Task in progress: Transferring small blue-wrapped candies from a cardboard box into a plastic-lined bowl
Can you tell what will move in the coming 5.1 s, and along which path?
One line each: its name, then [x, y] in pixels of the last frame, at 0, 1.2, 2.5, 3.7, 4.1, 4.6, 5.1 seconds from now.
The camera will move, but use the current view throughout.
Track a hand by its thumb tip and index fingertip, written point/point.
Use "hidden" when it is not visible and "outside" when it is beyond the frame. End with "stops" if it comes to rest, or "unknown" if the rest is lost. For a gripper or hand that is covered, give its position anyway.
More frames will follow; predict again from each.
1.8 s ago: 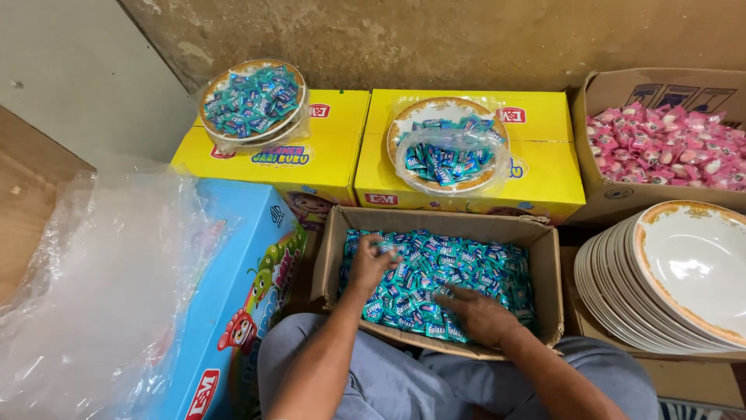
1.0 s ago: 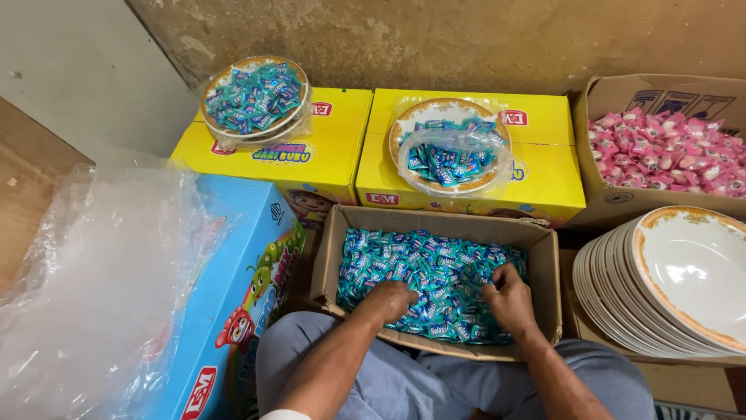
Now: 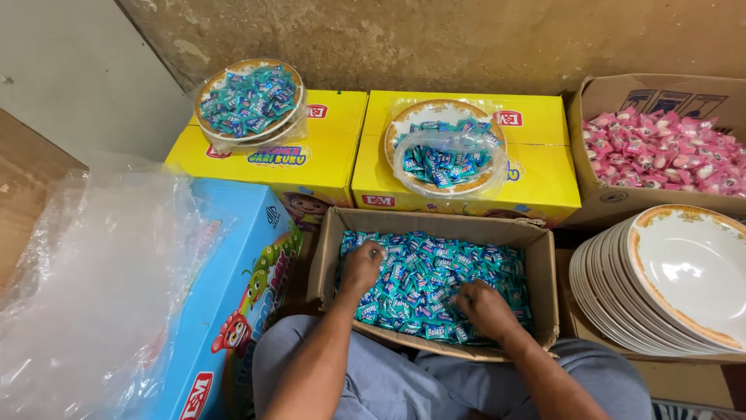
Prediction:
handful of blue-wrapped candies: [375, 254] [377, 254] [392, 255] [418, 180] [430, 159] hidden hidden
handful of blue-wrapped candies: hidden hidden [498, 263] [487, 193] [462, 158] hidden hidden
left hand: [383, 251]/[384, 252] [371, 238]/[376, 242] [377, 231]/[396, 236] [398, 155]/[415, 161] [415, 113]/[412, 118] [416, 263]/[422, 257] [409, 275]/[409, 264]
right hand: [454, 298]/[458, 299] [477, 301]/[475, 303] [533, 244]/[494, 239] [507, 164]/[481, 173] [505, 109]/[490, 120] [486, 259]/[478, 258] [467, 293]/[463, 284]

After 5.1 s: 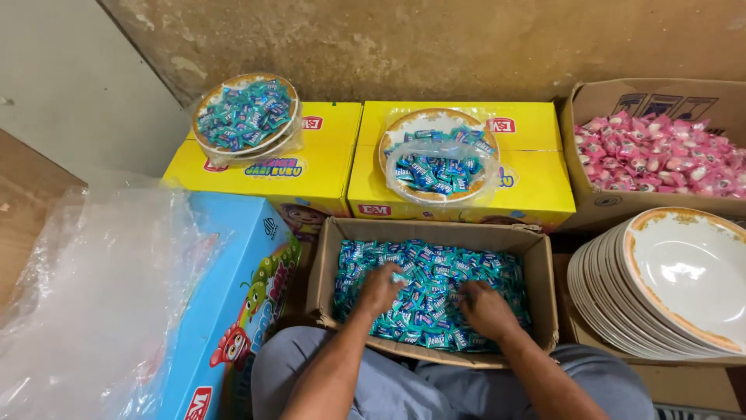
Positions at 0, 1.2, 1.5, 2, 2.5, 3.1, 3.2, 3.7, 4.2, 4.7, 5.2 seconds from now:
handful of blue-wrapped candies: [397, 278] [398, 281] [389, 263] [387, 257] [381, 265] [379, 268] [378, 268] [376, 270] [373, 266] [394, 261] [424, 170]
handful of blue-wrapped candies: hidden [466, 291] hidden hidden hidden [498, 281] [497, 281] [488, 281] [478, 281] [491, 267] [452, 170]
left hand: [404, 283]/[403, 273] [398, 289]/[398, 285] [393, 274]/[393, 269] [393, 265]/[394, 260] [397, 269]/[384, 264] [396, 314]/[406, 309] [400, 314]/[403, 313] [377, 253]/[383, 237] [365, 239]/[378, 249] [375, 235]/[394, 243] [398, 116]/[402, 134]
right hand: [462, 300]/[458, 291] [456, 297]/[459, 290] [467, 295]/[458, 281] [467, 308]/[459, 310] [464, 309]/[455, 304] [540, 260]/[491, 257] [545, 260]/[492, 257] [465, 313]/[460, 303] [483, 282]/[484, 284] [500, 255]/[492, 244] [504, 134]/[479, 146]

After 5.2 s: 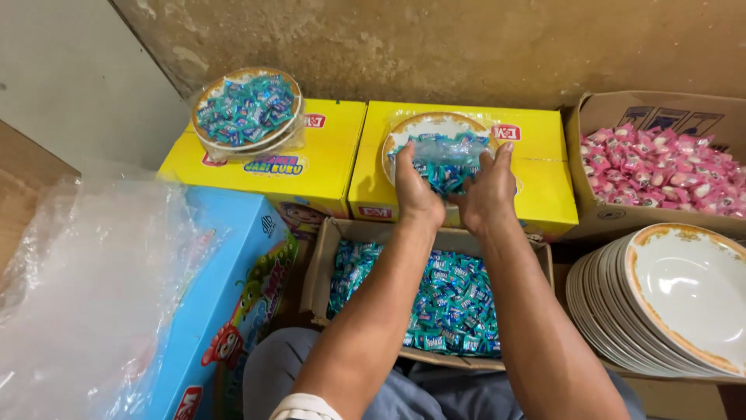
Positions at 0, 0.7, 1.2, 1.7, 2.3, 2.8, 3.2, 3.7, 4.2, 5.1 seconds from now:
handful of blue-wrapped candies: hidden hidden hidden [368, 267] [379, 273] [389, 279] [374, 265] [368, 264] [370, 265] [375, 266]
handful of blue-wrapped candies: hidden hidden hidden hidden hidden [480, 295] [480, 292] [480, 287] [499, 301] hidden
left hand: [409, 121]/[411, 138] [390, 285]/[397, 261] [405, 296]/[405, 299] [366, 254]/[370, 254] [384, 301]/[394, 297] [391, 285]/[395, 273] [384, 267]/[384, 252] [364, 249]/[367, 238] [404, 326]/[404, 322] [374, 250]/[377, 253]
right hand: [516, 144]/[488, 154] [480, 289]/[480, 286] [464, 306]/[460, 297] [467, 319]/[456, 317] [476, 298]/[468, 289] [474, 299]/[476, 290] [475, 314]/[469, 313] [485, 286]/[475, 281] [493, 281]/[493, 285] [478, 314]/[483, 315]

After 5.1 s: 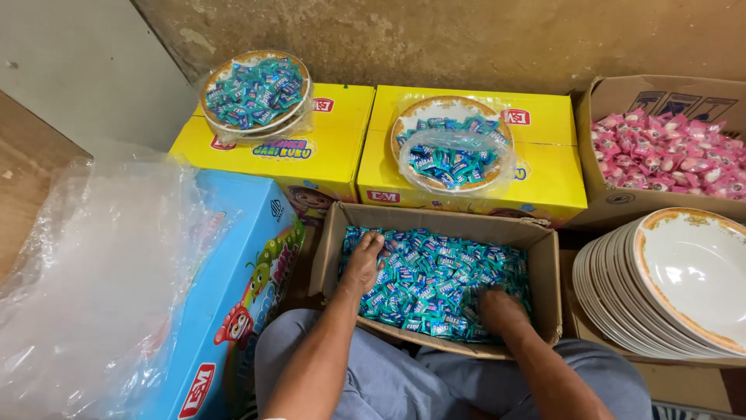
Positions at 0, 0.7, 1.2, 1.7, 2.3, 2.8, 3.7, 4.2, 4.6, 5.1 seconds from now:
handful of blue-wrapped candies: [381, 253] [398, 237] [443, 150] hidden hidden hidden hidden hidden hidden hidden
handful of blue-wrapped candies: hidden [495, 253] [473, 151] hidden hidden hidden hidden hidden hidden hidden
handful of blue-wrapped candies: hidden hidden hidden hidden hidden hidden [387, 247] [389, 246] [391, 246] [401, 264]
left hand: [380, 237]/[383, 240] [373, 207]/[394, 214] [436, 86]/[432, 100] [361, 161]/[394, 163] [407, 268]/[413, 251] [424, 298]/[419, 293] [387, 251]/[390, 237] [393, 283]/[400, 281] [403, 245]/[397, 237] [394, 255]/[400, 247]
right hand: [482, 302]/[486, 303] [533, 229]/[486, 230] [516, 90]/[486, 123] [429, 175]/[420, 178] [451, 240]/[447, 237] [469, 290]/[467, 285] [456, 306]/[461, 306] [477, 282]/[472, 276] [492, 297]/[496, 295] [474, 293]/[477, 290]

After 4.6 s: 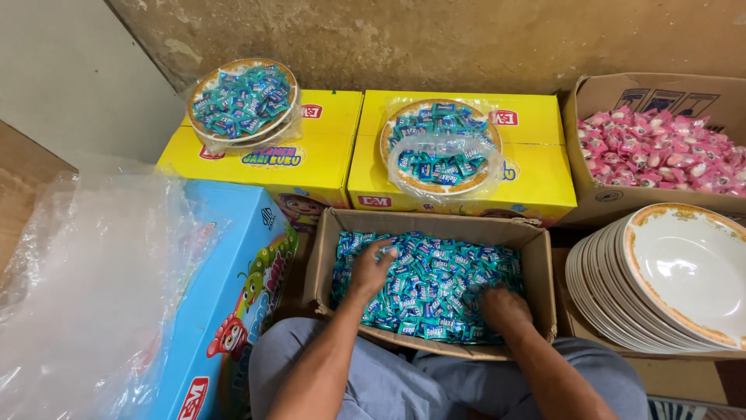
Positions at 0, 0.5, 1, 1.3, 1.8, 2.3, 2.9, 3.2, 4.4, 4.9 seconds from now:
handful of blue-wrapped candies: [384, 252] [395, 270] [405, 287] [389, 278] [389, 267] [396, 255] [430, 164] hidden hidden hidden
handful of blue-wrapped candies: hidden hidden [471, 287] [472, 289] [474, 291] [491, 265] [461, 166] hidden hidden hidden
left hand: [396, 251]/[390, 243] [387, 261]/[393, 253] [408, 291]/[408, 284] [391, 248]/[402, 261] [380, 239]/[393, 249] [370, 230]/[392, 235] [415, 115]/[407, 120] [385, 181]/[411, 195] [385, 238]/[378, 238] [393, 262]/[392, 255]
right hand: [488, 299]/[492, 297] [468, 297]/[472, 294] [462, 291]/[469, 290] [468, 311]/[466, 313] [464, 299]/[463, 284] [545, 243]/[489, 244] [514, 127]/[490, 149] [541, 194]/[491, 197] [470, 306]/[444, 286] [446, 312]/[456, 301]

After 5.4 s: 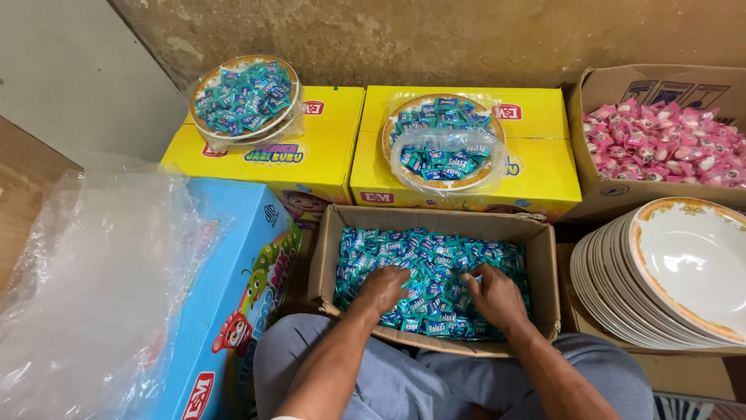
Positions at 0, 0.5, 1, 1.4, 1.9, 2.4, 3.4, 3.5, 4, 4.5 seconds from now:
handful of blue-wrapped candies: hidden [370, 251] [373, 253] [375, 255] [379, 257] [385, 263] hidden hidden hidden hidden
handful of blue-wrapped candies: hidden hidden hidden [468, 284] [479, 276] [493, 266] hidden hidden hidden hidden
left hand: [407, 293]/[409, 283] [366, 231]/[366, 238] [392, 280]/[403, 273] [403, 289]/[405, 287] [374, 236]/[383, 250] [370, 236]/[386, 248] [395, 195]/[416, 213] [403, 223]/[407, 234] [405, 282]/[419, 272] [396, 287]/[407, 283]
right hand: [466, 277]/[472, 277] [478, 291]/[480, 296] [474, 285]/[471, 284] [471, 288]/[467, 282] [468, 297]/[464, 296] [497, 262]/[492, 269] [503, 215]/[483, 217] [488, 237]/[477, 242] [465, 300]/[465, 301] [479, 299]/[473, 296]

